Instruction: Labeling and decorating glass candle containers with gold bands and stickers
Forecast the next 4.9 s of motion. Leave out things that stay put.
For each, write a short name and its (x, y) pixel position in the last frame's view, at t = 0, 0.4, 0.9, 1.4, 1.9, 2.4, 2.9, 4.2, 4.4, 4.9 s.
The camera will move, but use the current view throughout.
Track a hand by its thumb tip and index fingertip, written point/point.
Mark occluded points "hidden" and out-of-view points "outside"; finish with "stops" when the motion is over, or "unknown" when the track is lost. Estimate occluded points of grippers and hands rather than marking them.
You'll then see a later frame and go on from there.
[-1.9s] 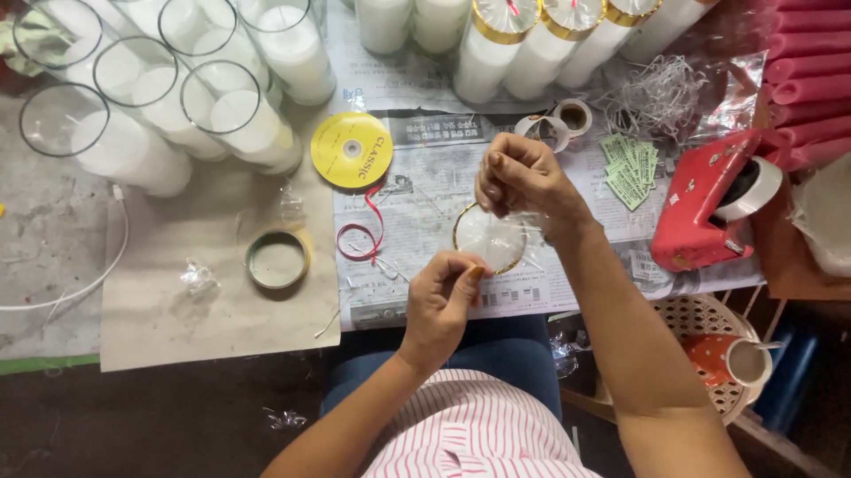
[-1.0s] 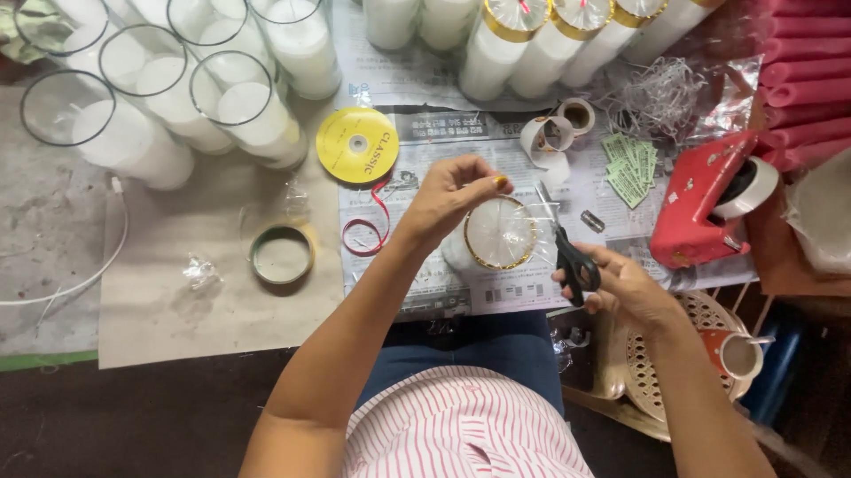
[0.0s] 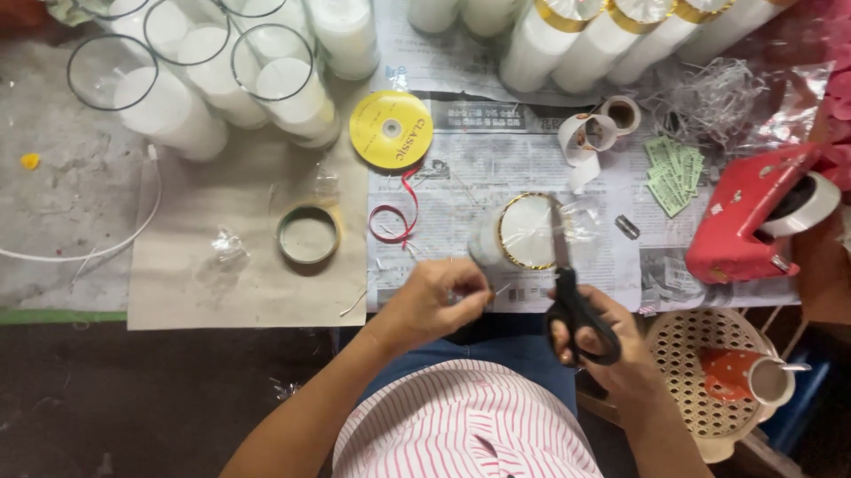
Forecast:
black-handled scissors: (568, 289) (610, 341) (553, 317) (652, 278) (566, 248) (595, 256) stops
thin red ribbon: (398, 216) (398, 216) (398, 216) (398, 216) (399, 212) (426, 233) (453, 269) (488, 194) (537, 219) (542, 189)
left hand: (488, 294)/(481, 299) (462, 284)/(458, 253) (528, 226)/(520, 223) (438, 339)/(454, 315) (397, 239)/(393, 235) (410, 245)/(416, 240) (408, 252)/(412, 242) (543, 232)/(541, 242) (523, 209)/(528, 216) (528, 186)/(524, 186)
right hand: (580, 333)/(553, 296) (658, 405)/(575, 344) (586, 359)/(530, 321) (625, 335)/(631, 279) (567, 264)/(592, 247) (447, 267)/(439, 237) (512, 282)/(505, 277) (535, 194)/(532, 193) (530, 209)/(528, 205) (532, 212)/(525, 213)

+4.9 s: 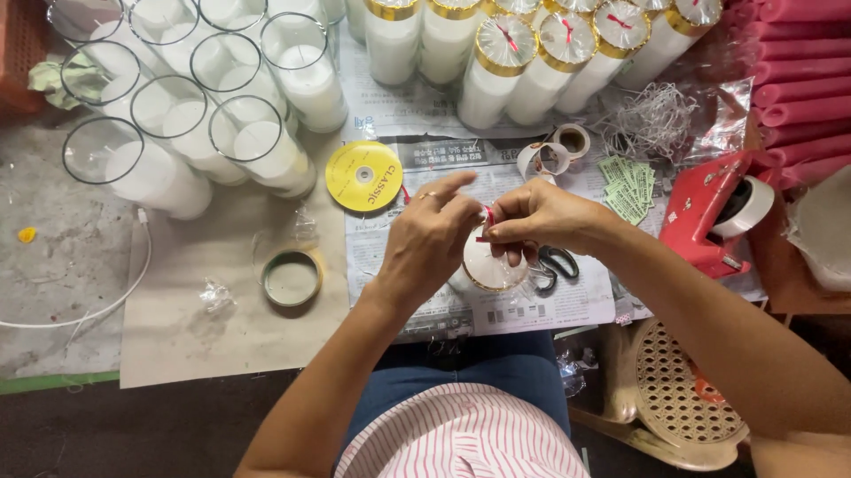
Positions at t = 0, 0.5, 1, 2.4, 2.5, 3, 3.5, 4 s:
black-handled scissors: (551, 264) (551, 264) (551, 264) (551, 264) (551, 264) (534, 267) (544, 348) (499, 292)
thin red ribbon: (487, 219) (483, 218) (478, 220) (451, 189) (455, 190) (420, 203) (412, 205) (420, 213)
left hand: (478, 216)/(475, 217) (484, 256)/(481, 252) (489, 251)/(491, 230) (493, 266)/(484, 278) (490, 264)/(480, 271) (517, 279)/(493, 205) (472, 242)/(468, 239) (460, 241)/(458, 247)
right hand: (490, 239)/(484, 240) (500, 244)/(493, 236) (499, 238)/(494, 232) (491, 196)/(489, 193) (493, 194)/(493, 187) (546, 278)/(544, 258) (572, 388)/(526, 337) (518, 319)/(489, 296)

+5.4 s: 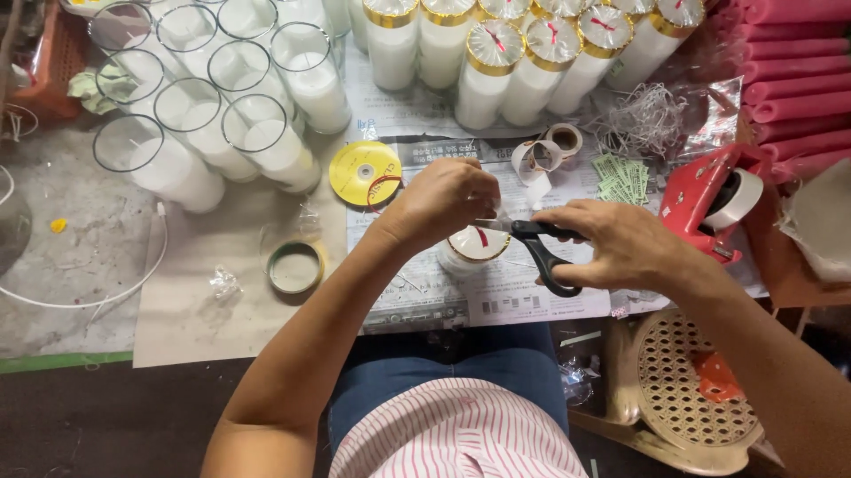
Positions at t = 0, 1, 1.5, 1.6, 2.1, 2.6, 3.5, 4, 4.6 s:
glass candle with gold band and cellophane top: (473, 243) (473, 243) (464, 231) (478, 222) (654, 125) (849, 57) (644, 59) (633, 71) (633, 71)
pile of wick and plastic scraps: (641, 119) (641, 119) (641, 119) (641, 119) (641, 119) (654, 121) (662, 129) stops
left hand: (492, 207)/(495, 210) (422, 357)/(440, 308) (454, 283)/(439, 221) (471, 276)/(449, 215) (489, 239)/(481, 201) (655, 127)/(630, 90) (644, 218)/(664, 181) (435, 283)/(432, 257) (317, 151)/(242, 160)
right hand: (555, 272)/(537, 217) (529, 271)/(533, 237) (447, 270)/(472, 184) (458, 258)/(482, 174) (650, 165)/(725, 82) (847, 96)/outside (623, 77)/(687, 1) (512, 258)/(519, 218) (494, 313)/(489, 288)

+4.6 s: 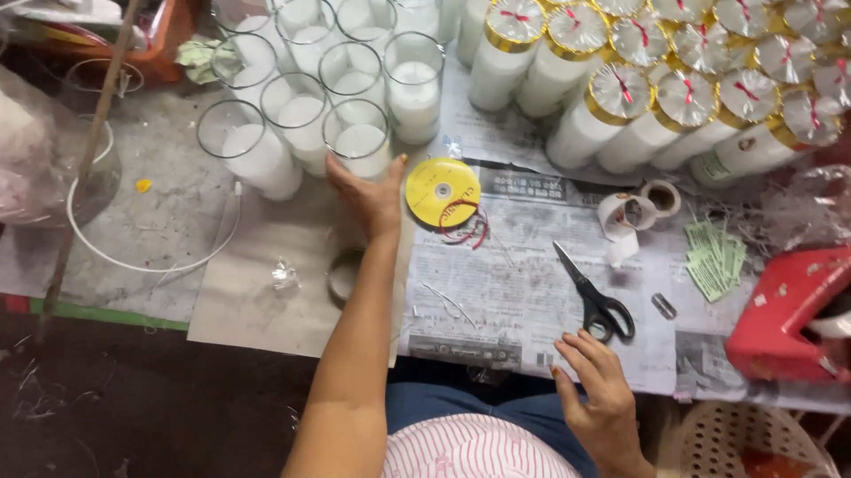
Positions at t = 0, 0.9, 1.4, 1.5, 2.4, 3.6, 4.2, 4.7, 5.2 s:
open glass jar with white candle: (360, 142) (532, 260) (534, 263) (534, 263) (569, 276) (571, 283) (573, 284) (573, 279) (531, 265)
razor blade: (664, 305) (664, 305) (664, 305) (664, 305) (685, 305) hidden hidden (692, 295) (675, 315)
left hand: (402, 159)/(329, 155) (545, 306)/(526, 231) (492, 299)/(492, 253) (477, 292)/(473, 249) (561, 308)/(561, 240) (547, 313)/(573, 245) (549, 315)/(575, 246) (549, 310)/(557, 243) (497, 235)/(540, 239)
right hand: (557, 370)/(557, 343) (648, 353)/(652, 335) (689, 314)/(688, 304) (676, 314)/(680, 305) (683, 321)/(683, 307) (610, 263)/(609, 283) (606, 270)/(608, 284) (685, 312)/(681, 302) (663, 319)/(675, 307)

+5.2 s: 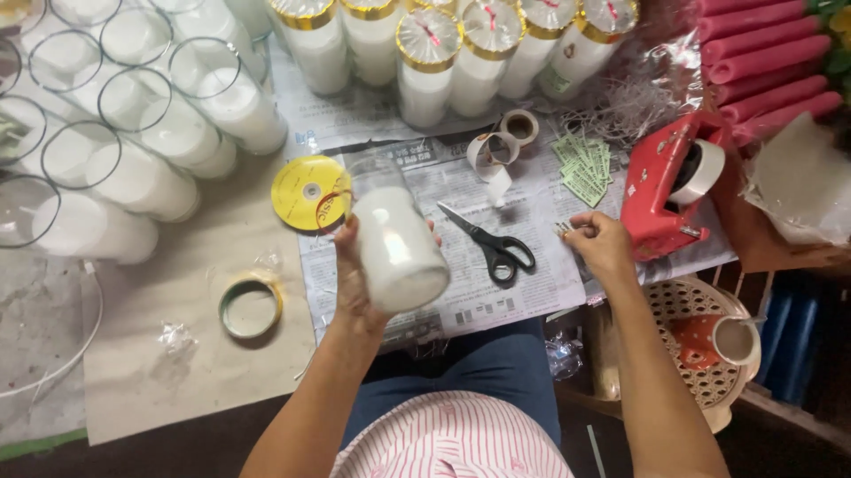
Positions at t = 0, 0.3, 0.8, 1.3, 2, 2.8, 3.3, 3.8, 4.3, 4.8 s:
open glass jar with white candle: (395, 239) (415, 207) (427, 228) (427, 228) (427, 228) (432, 253) (431, 251) (401, 251) (408, 255) (425, 252)
green paper label: hidden hidden (588, 193) (490, 279) (503, 295) (445, 286) (441, 285) (414, 283) (419, 289) (436, 286)
left hand: (355, 221)/(409, 207) (447, 251)/(393, 187) (422, 298)/(366, 233) (467, 287)/(481, 293) (444, 292)/(400, 257) (413, 255)/(437, 224) (445, 295)/(429, 242) (415, 289)/(402, 241) (421, 295)/(404, 243) (444, 295)/(424, 241)
right hand: (565, 235)/(573, 221) (583, 204)/(588, 192) (592, 199)/(591, 199) (509, 272)/(499, 273) (523, 292)/(521, 284) (463, 283)/(473, 279) (457, 285)/(469, 284) (730, 243)/(726, 240) (714, 222)/(715, 222) (625, 254)/(627, 255)

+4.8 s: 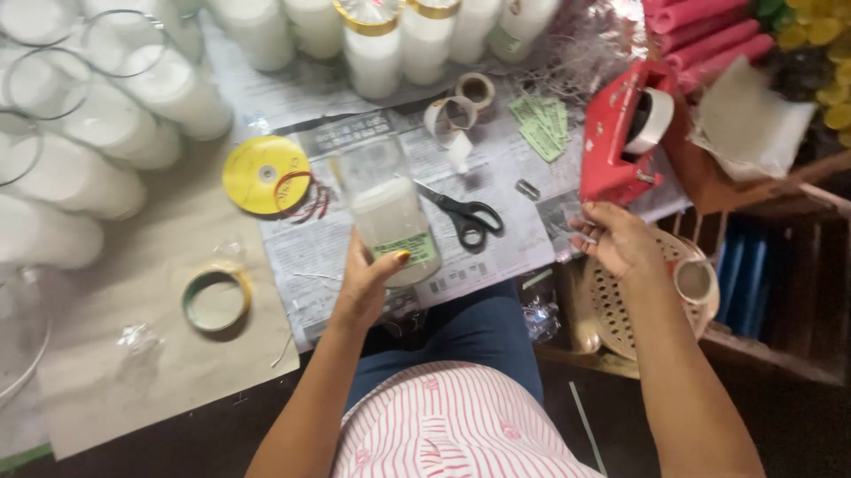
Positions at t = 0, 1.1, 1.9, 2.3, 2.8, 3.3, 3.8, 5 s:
open glass jar with white candle: (388, 216) (398, 225) (396, 232) (394, 215) (374, 219) (378, 226) (370, 226) (414, 215)
green paper label: (404, 252) (400, 261) (427, 261) (436, 237) (439, 230) (446, 231) (438, 232) hidden
left hand: (412, 258)/(388, 210) (395, 261)/(405, 228) (409, 270)/(405, 219) (425, 256)/(407, 214) (441, 256)/(407, 206) (425, 269)/(378, 218) (435, 265)/(390, 210) (375, 167)/(385, 138)
right hand: (587, 206)/(589, 207) (478, 245)/(485, 231) (665, 175)/(665, 172) (580, 218)/(580, 220) (450, 248)/(448, 266) (442, 246)/(447, 267) (422, 256)/(430, 276) (460, 124)/(466, 130)

